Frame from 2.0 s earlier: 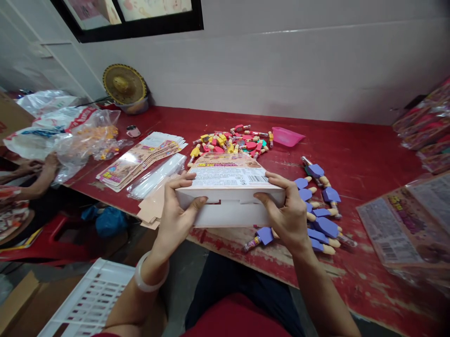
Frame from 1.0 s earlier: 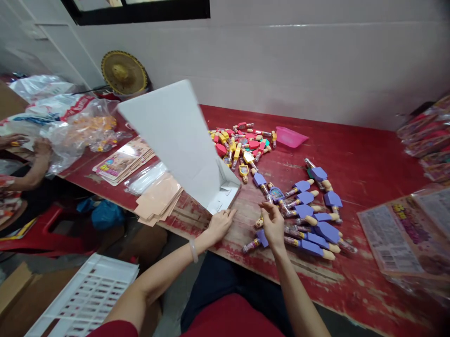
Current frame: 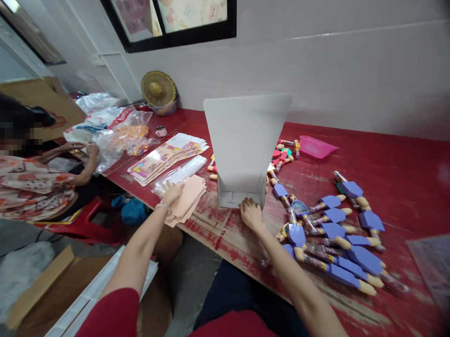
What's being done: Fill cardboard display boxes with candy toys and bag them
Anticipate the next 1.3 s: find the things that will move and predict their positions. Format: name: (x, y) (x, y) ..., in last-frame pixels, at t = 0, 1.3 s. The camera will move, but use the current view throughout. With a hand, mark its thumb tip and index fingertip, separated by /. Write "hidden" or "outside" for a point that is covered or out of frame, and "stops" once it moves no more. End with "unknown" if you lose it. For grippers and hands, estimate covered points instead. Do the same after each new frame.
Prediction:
tan cardboard insert: (186, 196) (254, 220)
left hand: (183, 186)/(181, 184) (244, 221)/(233, 210)
right hand: (241, 205)/(242, 202) (276, 217)/(267, 216)

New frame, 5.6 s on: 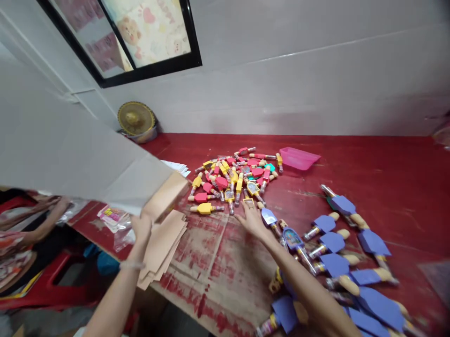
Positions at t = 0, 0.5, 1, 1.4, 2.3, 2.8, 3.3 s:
printed cardboard display box: hidden hidden (197, 152) (209, 163) (198, 174) stops
tan cardboard insert: hidden hidden (210, 178) (223, 196) (215, 213) stops
yellow candy toy: (205, 209) (205, 209) (205, 209) (216, 260) (252, 292) (248, 284) (221, 222)
yellow candy toy: hidden (196, 178) (196, 178) (196, 178) (217, 241) (196, 203) hidden
right hand: (235, 214)/(239, 201) (236, 192)/(240, 178) (261, 212)/(266, 206) (221, 272)/(215, 255) (247, 303)/(244, 288) (243, 297)/(239, 285) (214, 242)/(210, 240)

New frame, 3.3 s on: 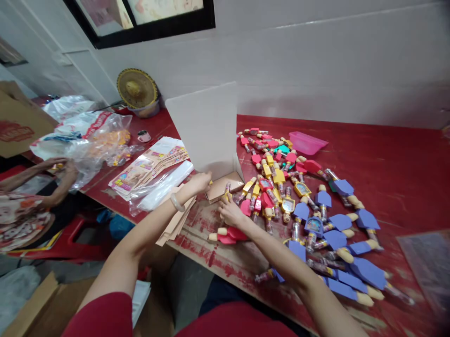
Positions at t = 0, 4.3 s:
yellow candy toy: (226, 197) (198, 196)
right hand: (221, 212)/(218, 209) (280, 153)/(281, 153)

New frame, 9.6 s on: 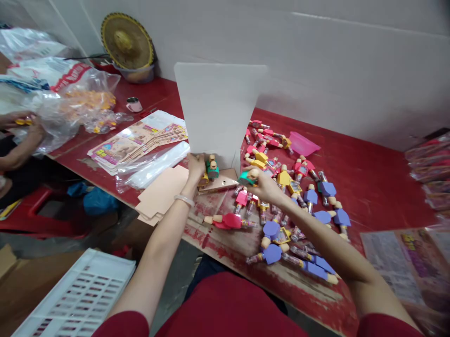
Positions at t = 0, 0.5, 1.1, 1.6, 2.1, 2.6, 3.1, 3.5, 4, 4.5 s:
printed cardboard display box: hidden (217, 130) (216, 130) (209, 139) (207, 136) (208, 139) (209, 136) (205, 136) (209, 136) (205, 134)
green candy toy: (246, 178) (219, 177) (223, 190) stops
red candy toy: (232, 221) (232, 221) (231, 216) (228, 179) (221, 173) (223, 170) stops
red candy toy: (220, 223) (220, 223) (220, 223) (220, 223) (220, 223) (222, 220) (226, 180) (223, 176) stops
red candy toy: hidden hidden hidden hidden hidden hidden hidden hidden (275, 186) (233, 173)
right hand: (245, 186)/(241, 175) (224, 183)/(219, 178) (225, 224)/(225, 216) (231, 183)/(226, 177) (222, 176)/(217, 173) (221, 226)/(222, 217) (228, 185)/(226, 180) (230, 185)/(234, 181) (276, 188)/(273, 186) (231, 171)/(233, 171)

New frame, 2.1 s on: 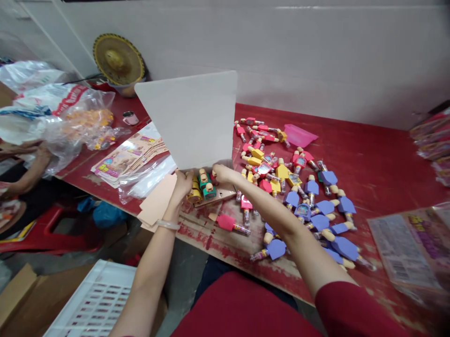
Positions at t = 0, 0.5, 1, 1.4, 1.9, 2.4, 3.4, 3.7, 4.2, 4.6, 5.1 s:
red candy toy: (226, 222) (222, 221) (220, 181) (215, 176) stops
red candy toy: hidden hidden hidden hidden (268, 181) (227, 173) stops
purple candy toy: hidden hidden hidden hidden hidden hidden (271, 205) (227, 189) (219, 185) stops
red candy toy: hidden hidden hidden hidden hidden hidden hidden hidden (255, 190) (261, 192) (239, 179)
right hand: (218, 177)/(213, 175) (223, 226)/(223, 218) (224, 185)/(221, 180) (227, 185)/(231, 181) (271, 183)/(269, 181) (226, 171)/(228, 171) (271, 211)/(262, 209) (235, 192)/(224, 187) (237, 187)/(235, 178) (258, 190)/(261, 191) (233, 175)/(236, 175)

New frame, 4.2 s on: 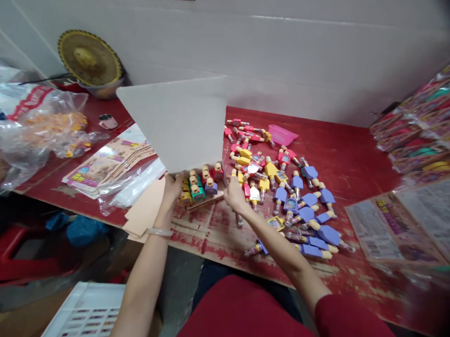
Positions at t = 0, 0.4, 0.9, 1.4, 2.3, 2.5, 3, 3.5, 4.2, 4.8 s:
printed cardboard display box: (186, 142) (186, 142) (186, 142) (185, 142) (189, 143) (187, 141) (188, 142) (189, 141) (207, 185) (202, 182)
red candy toy: (246, 189) (252, 190) (230, 179) (219, 176) (219, 176) (219, 176) (219, 176) hidden hidden hidden
red candy toy: (239, 202) (239, 202) (239, 202) (239, 202) (242, 185) (234, 179) (228, 186) hidden hidden hidden
right hand: (229, 187)/(226, 178) (249, 189)/(252, 189) (224, 175)/(227, 175) (216, 176)/(224, 173) (234, 184)/(236, 184) (228, 182)/(231, 175) (224, 187)/(228, 185) (213, 185)/(208, 175) (257, 162)/(244, 183) (231, 189)/(227, 190)

